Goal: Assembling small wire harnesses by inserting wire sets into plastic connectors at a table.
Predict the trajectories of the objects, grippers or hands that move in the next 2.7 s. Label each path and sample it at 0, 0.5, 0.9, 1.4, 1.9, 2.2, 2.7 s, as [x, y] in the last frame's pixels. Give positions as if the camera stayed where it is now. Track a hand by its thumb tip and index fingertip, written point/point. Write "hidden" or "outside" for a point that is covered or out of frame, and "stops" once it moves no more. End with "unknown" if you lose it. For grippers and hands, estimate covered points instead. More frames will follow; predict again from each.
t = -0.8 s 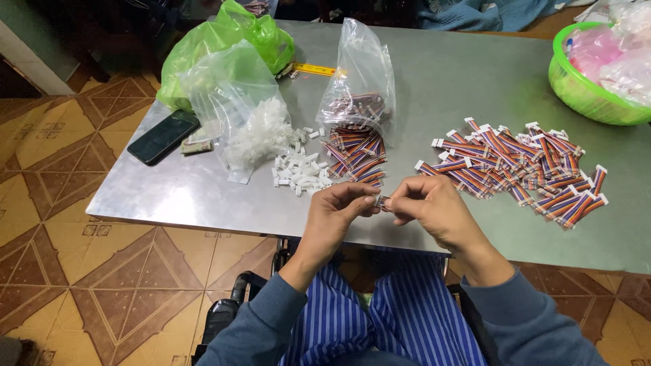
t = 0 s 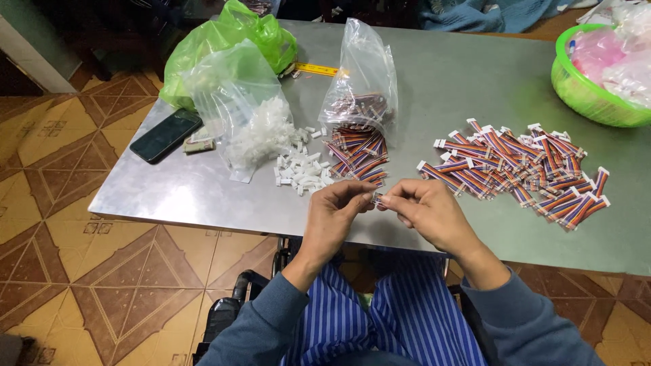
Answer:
right hand: [387, 199]/[385, 209] [384, 204]/[384, 207] [386, 201]/[383, 202] [378, 210]/[384, 211] [382, 201]/[382, 201] [383, 198]/[378, 197] [376, 204]/[376, 207]

